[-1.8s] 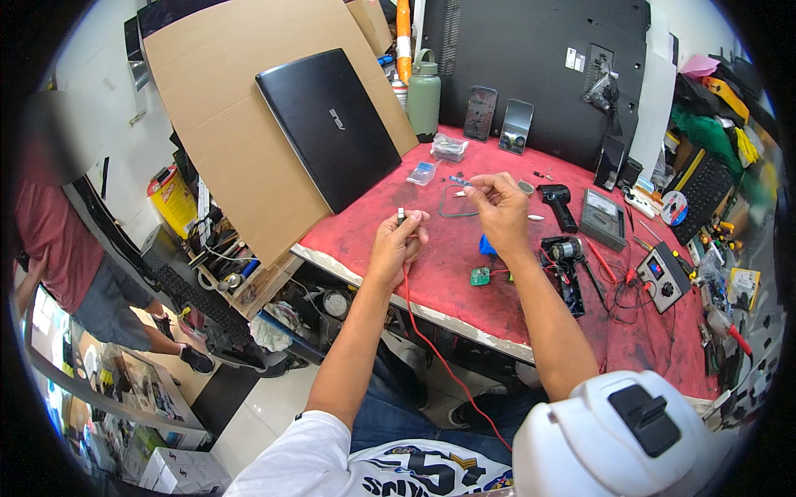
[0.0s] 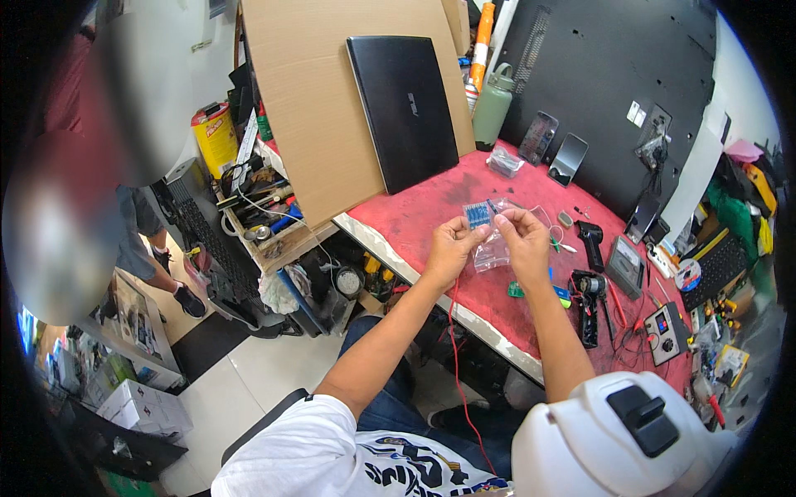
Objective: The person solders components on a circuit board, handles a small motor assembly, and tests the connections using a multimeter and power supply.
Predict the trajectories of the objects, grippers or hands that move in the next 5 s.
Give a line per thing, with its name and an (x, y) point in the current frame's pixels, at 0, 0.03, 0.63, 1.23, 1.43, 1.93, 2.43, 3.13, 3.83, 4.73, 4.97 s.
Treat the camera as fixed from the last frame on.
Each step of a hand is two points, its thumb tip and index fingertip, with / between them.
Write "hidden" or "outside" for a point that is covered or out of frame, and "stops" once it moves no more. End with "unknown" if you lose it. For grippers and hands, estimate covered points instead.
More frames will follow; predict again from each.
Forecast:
red USB charging cable: (456, 368) (456, 369) (457, 380) (469, 378) (467, 377) (453, 373) (454, 372) (455, 363) (453, 384) (463, 371) (467, 367)
small blue circuit module: (491, 206) (490, 207) (536, 209) (555, 269) (553, 269) (500, 225) hidden hidden hidden hidden hidden
clear plastic bag of blue modules: (486, 234) (485, 234) (479, 234) (482, 241) (481, 241) (497, 247) (493, 245) (493, 217) stops
left hand: (484, 226)/(483, 225) (484, 227)/(484, 225) (477, 224)/(478, 223) (476, 231)/(475, 233) (475, 230)/(475, 232) (499, 245)/(494, 245) (503, 245)/(495, 229) (465, 236)/(474, 229) (482, 240)/(489, 238) (498, 266)/(500, 265) (495, 263)/(492, 265)
right hand: (496, 218)/(496, 218) (497, 218)/(496, 218) (546, 215)/(544, 216) (562, 271)/(563, 274) (561, 270)/(563, 273) (509, 235)/(506, 236) (500, 242)/(497, 241) (494, 205)/(499, 209) (552, 258)/(551, 252) (507, 305)/(510, 282) (507, 305)/(512, 284)

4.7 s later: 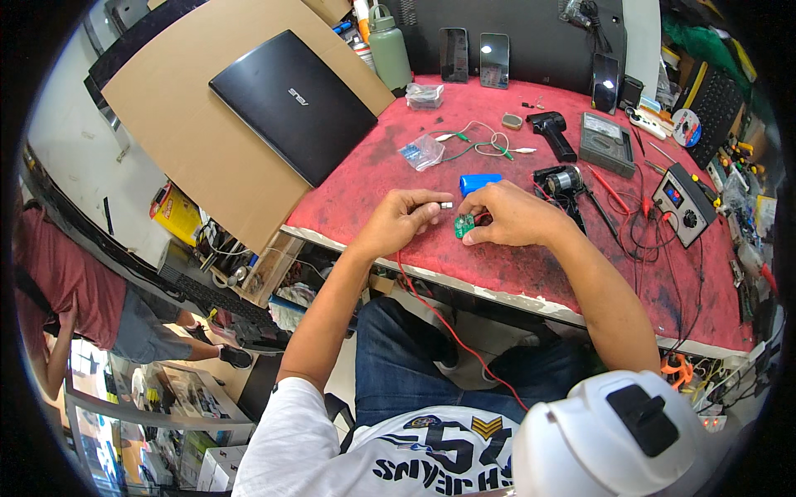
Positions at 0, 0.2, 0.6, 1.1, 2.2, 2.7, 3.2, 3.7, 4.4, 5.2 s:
red USB charging cable: (450, 331) (453, 324) (451, 329) (455, 329) (462, 332) (454, 338) (459, 339) (480, 352) (482, 361) (468, 357)
red and black multimeter probes: (607, 191) (607, 191) (607, 191) (607, 191) (607, 191) (607, 191) (607, 191) (606, 187) (605, 183) (673, 191)
left hand: (441, 206)/(447, 202) (437, 205)/(438, 206) (443, 209)/(441, 204) (447, 210)/(445, 204) (453, 212)/(455, 207) (462, 215)/(462, 206) (457, 213)/(454, 212) (461, 242)/(457, 199) (467, 239)/(463, 197) (470, 241)/(465, 199)
right hand: (471, 243)/(467, 216) (469, 243)/(469, 217) (470, 243)/(471, 218) (471, 242)/(473, 219) (472, 246)/(475, 219) (467, 246)/(472, 219) (502, 225)/(489, 221) (545, 185)/(540, 173) (610, 185)/(618, 183) (658, 193)/(658, 192)

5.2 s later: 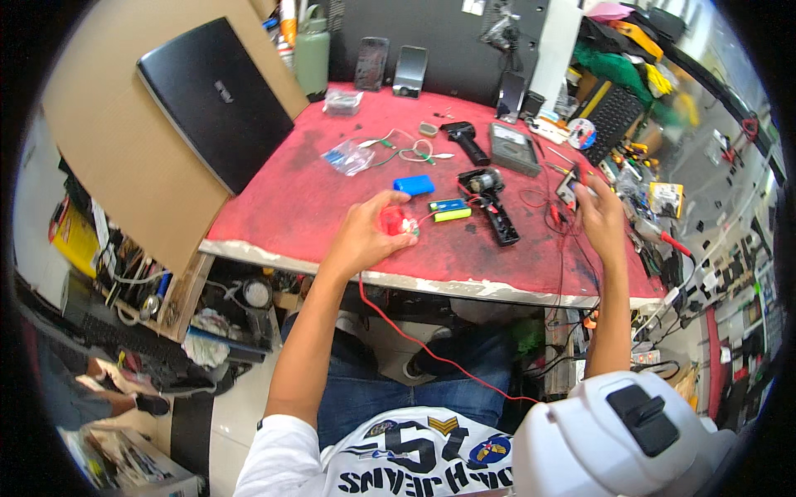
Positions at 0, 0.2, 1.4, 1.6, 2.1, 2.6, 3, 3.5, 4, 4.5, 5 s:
red and black multimeter probes: (582, 186) (585, 243) (532, 278) (509, 237) (479, 233) (469, 240) (467, 239) (462, 238) stops
right hand: (575, 188)/(573, 188) (591, 235)/(569, 229) (581, 244)/(547, 266) (530, 208)/(491, 223) (454, 232)/(458, 226) (445, 240)/(452, 230) (444, 240)/(450, 230) (439, 241)/(445, 233) (433, 243)/(441, 234) stops

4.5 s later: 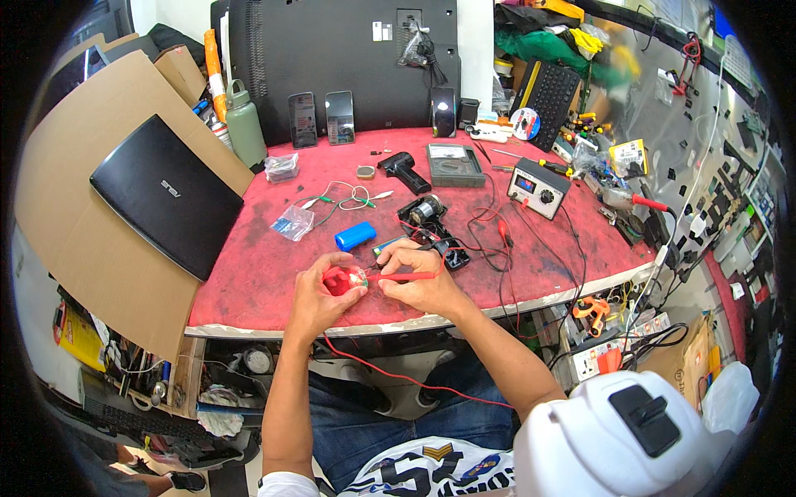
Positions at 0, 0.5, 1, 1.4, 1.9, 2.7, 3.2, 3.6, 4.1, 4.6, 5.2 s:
red USB charging cable: (407, 378) (405, 378) (404, 377) (402, 375) (405, 377) (429, 382) (415, 379) (414, 377) (407, 373) (397, 376) (406, 373)
red and black multimeter probes: (405, 276) (404, 275) (407, 275) (431, 271) (430, 269) (540, 213) (541, 205) (525, 230) (514, 235) stops
left hand: (362, 291)/(349, 259) (360, 291)/(347, 260) (365, 289)/(350, 260) (365, 286)/(350, 260) (366, 288)/(353, 262) (366, 280)/(354, 263) (353, 271)/(350, 259) (349, 266)/(348, 258) (347, 263)/(348, 255) (345, 268)/(343, 264) (308, 291)/(307, 287)
right hand: (383, 287)/(388, 277) (381, 287)/(387, 277) (386, 284)/(390, 277) (410, 271)/(416, 265) (410, 270)/(416, 265) (520, 223)/(529, 230) (515, 213)/(533, 226) (523, 204)/(539, 202) (362, 289)/(360, 264) (362, 289)/(362, 268) (361, 262)/(356, 239)

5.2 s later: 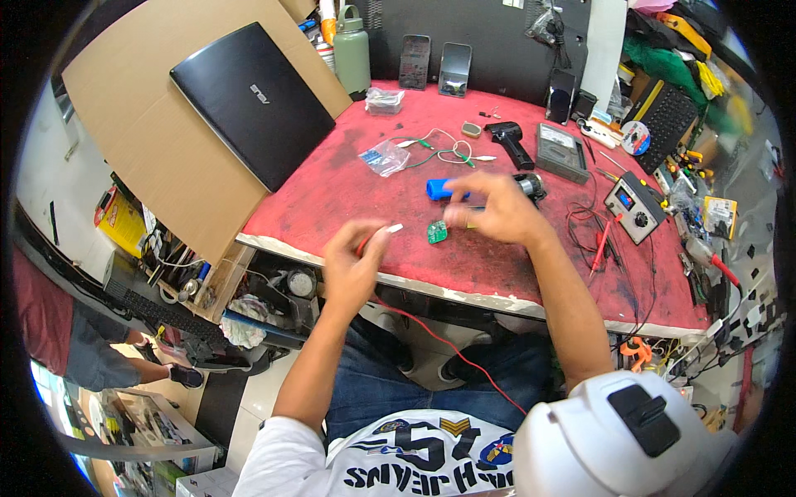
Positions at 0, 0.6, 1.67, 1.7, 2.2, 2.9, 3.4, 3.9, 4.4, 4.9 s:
red USB charging cable: (448, 344) (421, 357) (441, 353) stops
black housing with motor and wires: (531, 189) (531, 189) (531, 205) (533, 205) (533, 203) (535, 204) (525, 193) (514, 198) stops
left hand: (384, 230)/(383, 225) (326, 342)/(321, 335) (484, 182)/(473, 178) (483, 185)/(472, 180) (490, 187)/(482, 189) (495, 187)/(490, 185) (495, 185)/(493, 185) (497, 176)/(493, 174) stops
right hand: (449, 217)/(450, 192) (489, 215)/(481, 197) (531, 186)/(526, 175) (532, 188)/(527, 176) (532, 191)/(528, 178) (534, 189)/(531, 177) (521, 229)/(535, 196) (538, 218)/(541, 199) (532, 212)/(538, 196) (537, 210)/(543, 202)

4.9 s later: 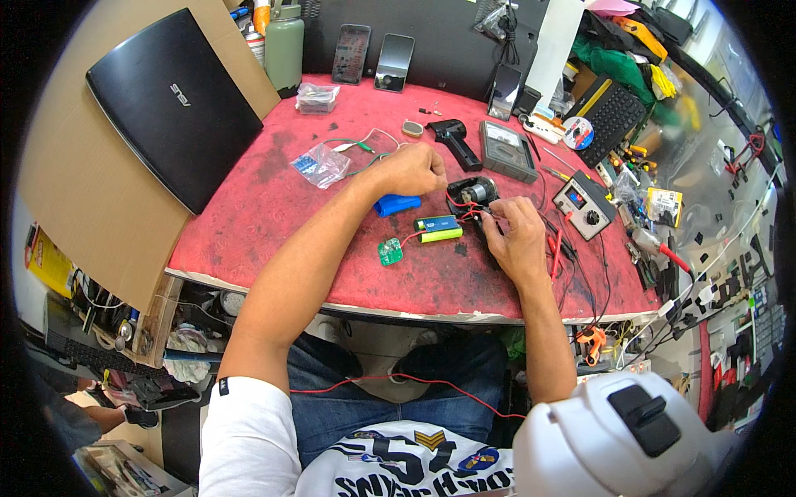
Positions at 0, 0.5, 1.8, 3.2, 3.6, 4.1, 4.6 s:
left hand: (440, 185)/(434, 183) (439, 184)/(440, 181) (436, 185)/(438, 182) (450, 195)/(450, 189) stops

